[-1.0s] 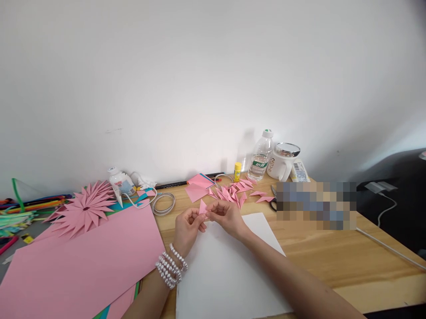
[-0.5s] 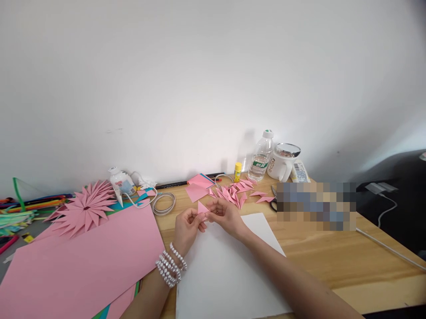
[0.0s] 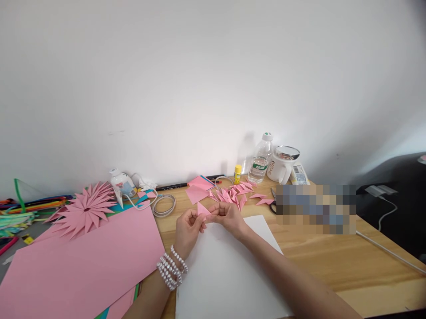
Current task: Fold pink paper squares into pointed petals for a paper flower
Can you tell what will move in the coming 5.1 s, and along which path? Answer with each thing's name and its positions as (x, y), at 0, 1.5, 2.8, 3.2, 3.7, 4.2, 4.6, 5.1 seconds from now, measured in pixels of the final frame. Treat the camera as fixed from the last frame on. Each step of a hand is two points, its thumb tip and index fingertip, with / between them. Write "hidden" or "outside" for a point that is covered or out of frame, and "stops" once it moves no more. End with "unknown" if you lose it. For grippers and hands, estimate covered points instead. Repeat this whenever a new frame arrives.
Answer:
folded pink paper petal: (203, 211) (197, 216) (203, 219) (203, 216) (202, 216) stops
left hand: (206, 214)/(203, 221) (200, 217)/(199, 216) (206, 219)/(204, 214) (210, 218)/(206, 213) (208, 216)/(204, 214) (203, 217)/(202, 207) stops
right hand: (208, 219)/(209, 214) (206, 217)/(205, 220) (207, 217)/(208, 226) (207, 214)/(212, 225) (206, 214)/(212, 222) (204, 218)/(209, 227) (205, 219)/(209, 227) (204, 219)/(207, 220)

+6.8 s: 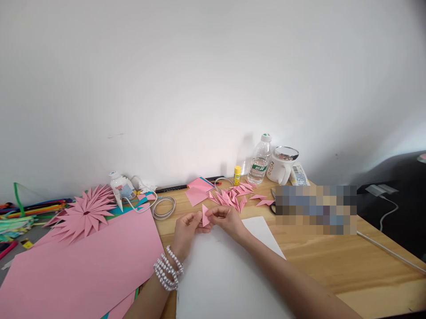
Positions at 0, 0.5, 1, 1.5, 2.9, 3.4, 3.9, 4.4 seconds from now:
left hand: (204, 214)/(207, 220) (206, 217)/(207, 223) (207, 217)/(206, 228) (208, 218)/(207, 228) (215, 222)/(211, 226) (205, 215)/(206, 221) (205, 215)/(202, 216) (205, 216)/(203, 215)

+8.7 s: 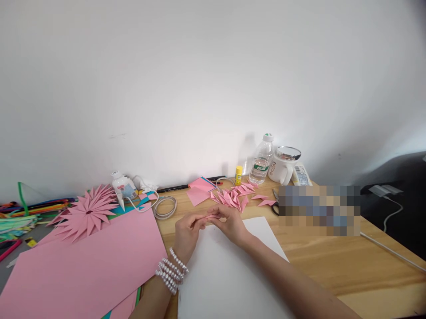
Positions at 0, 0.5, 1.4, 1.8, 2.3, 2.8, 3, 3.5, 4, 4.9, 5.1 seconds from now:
folded pink paper petal: (209, 218) (209, 218) (209, 215) (209, 212) (207, 215) (206, 215) (206, 215) (206, 216) (217, 195) hidden hidden
left hand: (204, 218)/(208, 219) (208, 220)/(209, 220) (207, 219)/(209, 224) (204, 217)/(209, 216) (203, 217)/(208, 216) (202, 219)/(207, 216) (201, 220)/(208, 217) (205, 216)/(208, 222) (196, 211)/(196, 209) (203, 219)/(199, 209) (203, 219)/(200, 209)
right hand: (208, 218)/(208, 215) (208, 218)/(207, 220) (209, 220)/(209, 213) (211, 217)/(210, 209) (210, 218)/(208, 213) (209, 219)/(207, 214) (208, 220)/(206, 215) (208, 217)/(214, 219) (217, 202)/(217, 206) (209, 216)/(208, 220) (210, 216)/(208, 220)

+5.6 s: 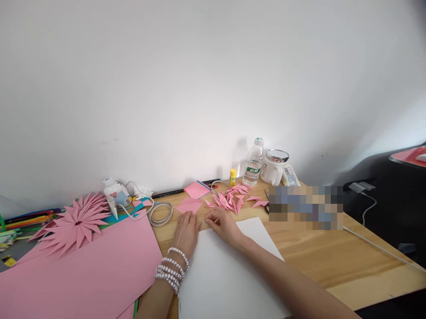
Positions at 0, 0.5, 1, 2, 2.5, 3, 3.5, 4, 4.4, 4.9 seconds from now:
pink paper square: (189, 206) (187, 206) (191, 210) (204, 222) (206, 219) (205, 225) (204, 227) (204, 230) stops
left hand: (198, 223)/(197, 217) (197, 223)/(197, 214) (186, 222)/(194, 218) (199, 220)/(202, 218) (199, 224)/(204, 218) (201, 218)/(204, 217) (203, 222)/(204, 220) (203, 221)/(204, 219) (203, 221)/(204, 223) (203, 221)/(202, 227)
right hand: (208, 221)/(206, 224) (209, 217)/(206, 217) (207, 218)/(206, 210) (209, 211)/(214, 223) (214, 204)/(208, 210) (206, 221)/(208, 206) (205, 225)/(202, 220) (205, 221)/(204, 224) (205, 220)/(210, 228) (207, 220)/(208, 229)

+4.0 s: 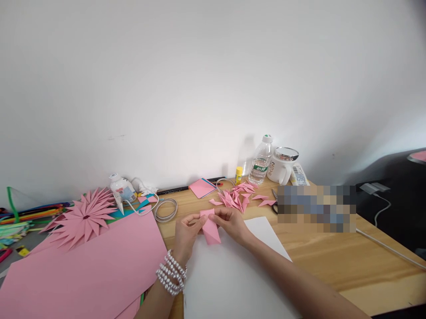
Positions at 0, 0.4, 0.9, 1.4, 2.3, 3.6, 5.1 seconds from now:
pink paper square: (210, 227) (211, 228) (211, 229) (211, 230) (212, 223) (212, 220) (214, 235)
left hand: (209, 218)/(209, 216) (209, 218)/(210, 221) (209, 219)/(208, 224) (205, 216)/(206, 221) (215, 224)/(215, 226) (218, 223)/(214, 225) (220, 230)/(220, 239)
right hand: (211, 218)/(209, 221) (211, 218)/(216, 225) (213, 217)/(214, 226) (213, 217)/(213, 228) (216, 211)/(215, 217) (219, 210)/(219, 218) (217, 224)/(211, 222)

